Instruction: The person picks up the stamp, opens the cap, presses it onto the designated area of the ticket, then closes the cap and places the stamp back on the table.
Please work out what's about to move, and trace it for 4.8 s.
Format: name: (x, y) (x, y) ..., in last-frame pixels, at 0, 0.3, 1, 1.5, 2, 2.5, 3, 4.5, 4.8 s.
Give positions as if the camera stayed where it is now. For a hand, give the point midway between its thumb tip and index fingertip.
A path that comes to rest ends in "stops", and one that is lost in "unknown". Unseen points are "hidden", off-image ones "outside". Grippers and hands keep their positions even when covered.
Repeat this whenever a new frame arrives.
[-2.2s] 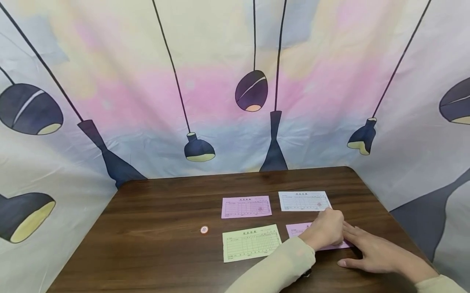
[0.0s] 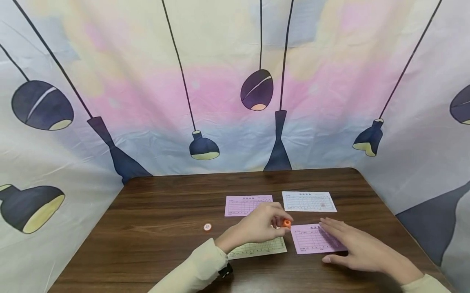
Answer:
small orange stamp: (286, 223) (275, 224) (268, 237) (267, 237) (267, 239) (270, 238) stops
left hand: (285, 229) (274, 229) (266, 241) (265, 241) (265, 243) (268, 243) (271, 243) (266, 242) (266, 242)
right hand: (316, 242) (302, 244) (281, 249) (277, 251) (272, 249) stops

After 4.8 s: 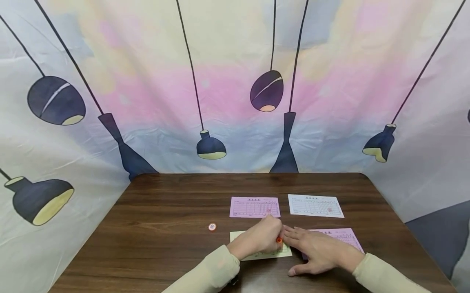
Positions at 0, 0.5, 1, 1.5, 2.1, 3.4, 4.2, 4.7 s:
small orange stamp: (279, 241) (281, 243) (282, 243) (281, 242) (266, 225) (208, 202) (195, 199) (195, 198)
left hand: (271, 245) (272, 245) (273, 245) (273, 245) (266, 232) (204, 206) (190, 201) (190, 199)
right hand: (279, 254) (279, 254) (278, 255) (278, 253) (276, 251) (242, 227) (205, 227) (200, 231)

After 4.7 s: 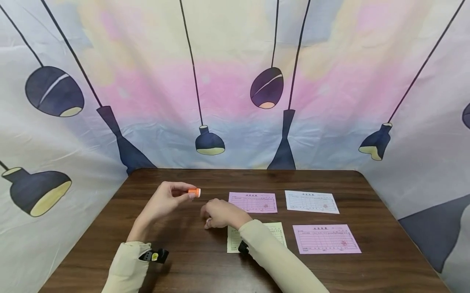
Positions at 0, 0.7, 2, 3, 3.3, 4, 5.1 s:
small orange stamp: (194, 193) (194, 192) (215, 204) (224, 206) stops
left hand: (189, 194) (189, 194) (211, 206) (218, 207) stops
right hand: (198, 225) (204, 226) (222, 209) stops

